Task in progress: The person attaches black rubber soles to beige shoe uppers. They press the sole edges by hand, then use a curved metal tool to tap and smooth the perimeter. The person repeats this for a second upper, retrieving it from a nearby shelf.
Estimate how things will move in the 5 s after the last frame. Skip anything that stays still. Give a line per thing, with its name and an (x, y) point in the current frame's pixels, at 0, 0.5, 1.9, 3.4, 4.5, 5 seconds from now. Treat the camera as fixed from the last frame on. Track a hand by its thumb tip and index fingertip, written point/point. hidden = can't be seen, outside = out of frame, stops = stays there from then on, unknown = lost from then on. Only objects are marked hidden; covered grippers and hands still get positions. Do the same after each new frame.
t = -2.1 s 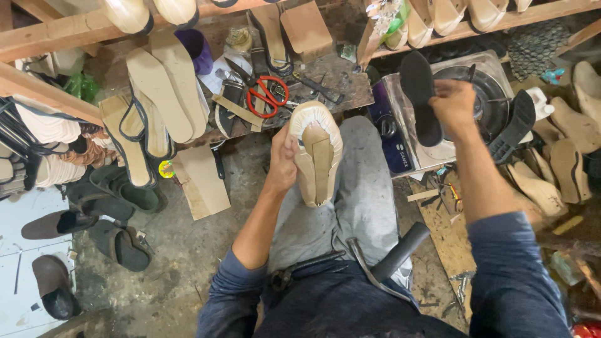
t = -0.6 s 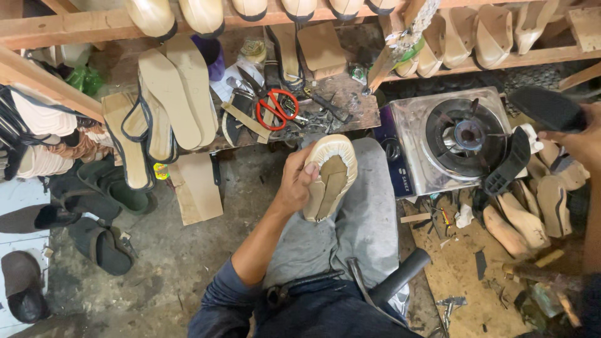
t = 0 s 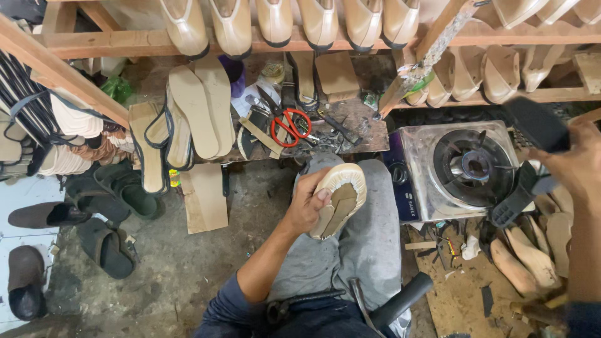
beige shoe upper on a last: (338, 200) (330, 202) (337, 190) (322, 167) (322, 166) (290, 140)
black rubber sole: (539, 127) (461, 176) (377, 215) (340, 203) (331, 206) (303, 188)
left hand: (327, 190)/(340, 176) (312, 191)/(327, 171) (317, 159)/(338, 141) (339, 171)/(338, 145) (337, 177)/(335, 154) (289, 145)/(292, 133)
right hand: (524, 152)/(558, 137) (455, 197)/(470, 187) (389, 220)/(391, 208) (351, 200)/(352, 194) (339, 203)/(342, 195) (313, 201)/(310, 209)

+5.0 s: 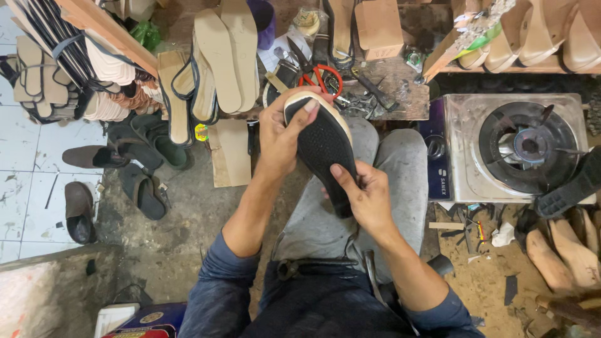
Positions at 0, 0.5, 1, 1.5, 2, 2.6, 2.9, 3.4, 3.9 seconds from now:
beige shoe upper on a last: (317, 100) (322, 106) (320, 160) (327, 150) (330, 153) (325, 163) (325, 165) (353, 117) (379, 180)
black rubber sole: (326, 153) (321, 147) (326, 134) (334, 120) (340, 124) (328, 129) (325, 129) (341, 143) (380, 219)
left hand: (315, 105)/(320, 92) (304, 99)/(309, 87) (305, 84)/(311, 72) (319, 66)/(321, 57) (322, 69)/(324, 60) (312, 81)/(312, 68) (328, 124)/(315, 94) (339, 137)/(313, 107) (347, 248)/(338, 223)
right hand: (335, 167)/(331, 175) (336, 160)/(330, 170) (340, 141)/(335, 156) (348, 123)/(342, 136) (360, 130)/(352, 140) (341, 137)/(339, 151) (342, 140)/(337, 151) (389, 185)/(378, 175) (390, 208)/(400, 197)

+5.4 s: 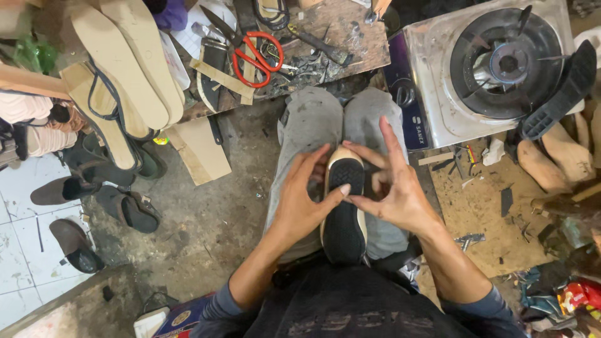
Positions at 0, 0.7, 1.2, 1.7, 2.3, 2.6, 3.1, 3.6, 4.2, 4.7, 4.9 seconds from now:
beige shoe upper on a last: (342, 154) (368, 136) (318, 138) (313, 134) (317, 129) (318, 130) (318, 131) (334, 130) (289, 135) (283, 139) (283, 138)
black rubber sole: (344, 208) (368, 161) (323, 167) (316, 169) (326, 150) (317, 152) (321, 155) (332, 152) (340, 154) stops
left hand: (345, 191)/(326, 143) (388, 179)/(384, 116) (341, 180)/(334, 134) (333, 177)/(324, 148) (311, 150)/(296, 126) (314, 154)/(299, 128) (311, 155)/(297, 133) (333, 154)/(324, 126) (350, 155)/(350, 118) (355, 158)/(355, 123) (357, 154)/(359, 123)
right hand: (352, 200)/(388, 118) (379, 160)/(403, 144) (341, 164)/(350, 153) (332, 166)/(341, 157) (328, 157)/(336, 136) (325, 154)/(334, 145) (335, 157)/(341, 138) (345, 154)/(355, 148) (367, 153)/(371, 145) stops

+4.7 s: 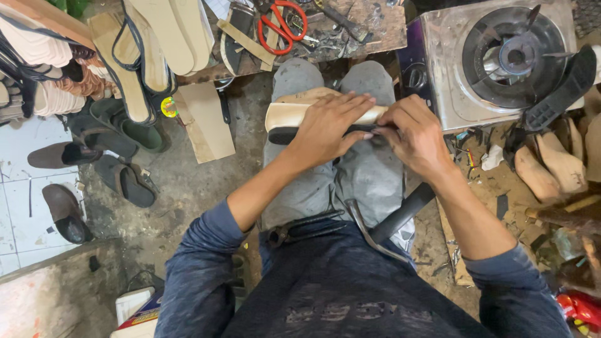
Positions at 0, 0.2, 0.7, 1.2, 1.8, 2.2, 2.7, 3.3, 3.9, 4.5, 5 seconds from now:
beige shoe upper on a last: (296, 111) (296, 111) (299, 112) (295, 116) (367, 63) (335, 106) (342, 108) (343, 106) (336, 107) (336, 114) (354, 110)
black rubber sole: (349, 131) (350, 128) (352, 133) (351, 137) (369, 95) (330, 129) (318, 138) (330, 131) (332, 132) (333, 138) (355, 134)
left hand: (364, 136)/(368, 101) (366, 133)/(372, 102) (375, 136)/(379, 105) (370, 140)/(374, 111) (358, 112)/(336, 59) (335, 134)/(327, 97) (337, 136)/(335, 108) (335, 134)/(328, 106) (322, 134)/(316, 110) (321, 136)/(313, 113) (346, 142)/(345, 129)
right hand: (379, 131)/(386, 120) (379, 133)/(385, 120) (386, 133)/(395, 121) (381, 138)/(385, 116) (364, 119)/(411, 51) (342, 134)/(351, 115) (343, 133)/(351, 123) (342, 131)/(355, 120) (334, 141)/(352, 120) (338, 149)/(354, 113) (372, 147)/(378, 104)

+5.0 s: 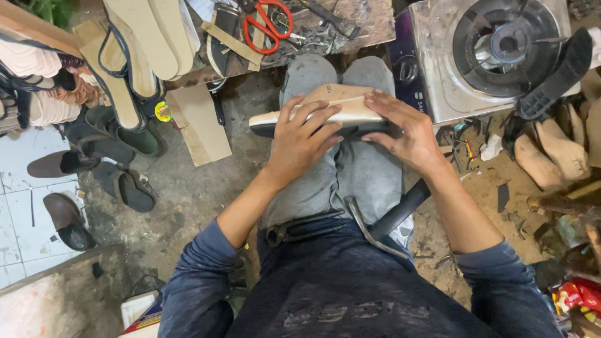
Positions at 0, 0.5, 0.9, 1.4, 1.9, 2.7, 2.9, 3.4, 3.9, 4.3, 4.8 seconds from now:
beige shoe upper on a last: (346, 106) (345, 105) (340, 104) (332, 107) (332, 108) (325, 112) (324, 115) (321, 115) (318, 125) (315, 125) (345, 101)
black rubber sole: (347, 131) (349, 129) (347, 128) (340, 131) (336, 129) (331, 135) (325, 135) (324, 137) (311, 147) (314, 146) (320, 113)
left hand: (338, 140)/(337, 127) (343, 132)/(333, 124) (343, 131)/(333, 123) (326, 137)/(323, 125) (331, 134)/(322, 128) (327, 136)/(316, 114) (323, 136)/(317, 113) (312, 142)/(305, 115) (292, 150)/(289, 126) (274, 150)/(277, 133) (291, 104)/(292, 80)
right hand: (365, 143)/(369, 100) (366, 132)/(368, 102) (356, 137)/(355, 104) (346, 144)/(347, 104) (342, 135)/(344, 106) (333, 142)/(330, 108) (329, 138)/(327, 107) (327, 141)/(325, 109) (315, 149)/(314, 120) (325, 154)/(316, 116) (353, 159)/(346, 124)

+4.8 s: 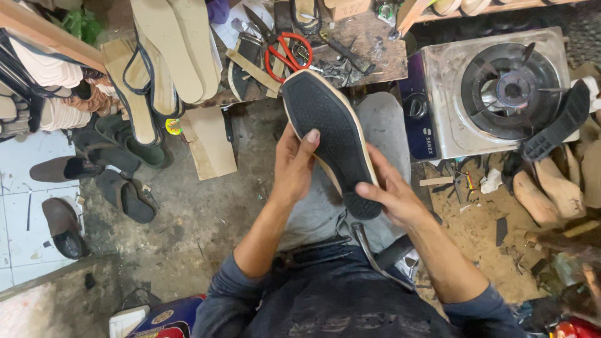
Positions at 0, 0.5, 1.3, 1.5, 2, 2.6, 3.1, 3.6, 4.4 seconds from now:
beige shoe upper on a last: (357, 131) (464, 144) (574, 58) (527, 95) (340, 202) (339, 211) (338, 217) (343, 223) (348, 229)
black rubber sole: (332, 141) (437, 133) (505, 79) (524, 64) (361, 182) (362, 208) (360, 218) (365, 220) (371, 225)
curved metal tool with black handle: (374, 264) (374, 264) (374, 264) (374, 264) (414, 246) (437, 219) (413, 197) (422, 180) (418, 130)
left hand: (305, 131)/(306, 108) (327, 139)/(341, 121) (308, 152)/(319, 138) (327, 147)/(337, 132) (329, 157)/(341, 96) (351, 154)/(359, 141) (344, 129)/(368, 153) (347, 134)/(372, 162) (354, 146)/(372, 168)
right hand: (361, 187)/(355, 152) (439, 173)/(424, 162) (596, 71)/outside (536, 105)/(525, 97) (378, 259)/(360, 234) (408, 221)/(415, 209) (393, 195)/(386, 182) (389, 185)/(385, 175) (382, 157)/(376, 151)

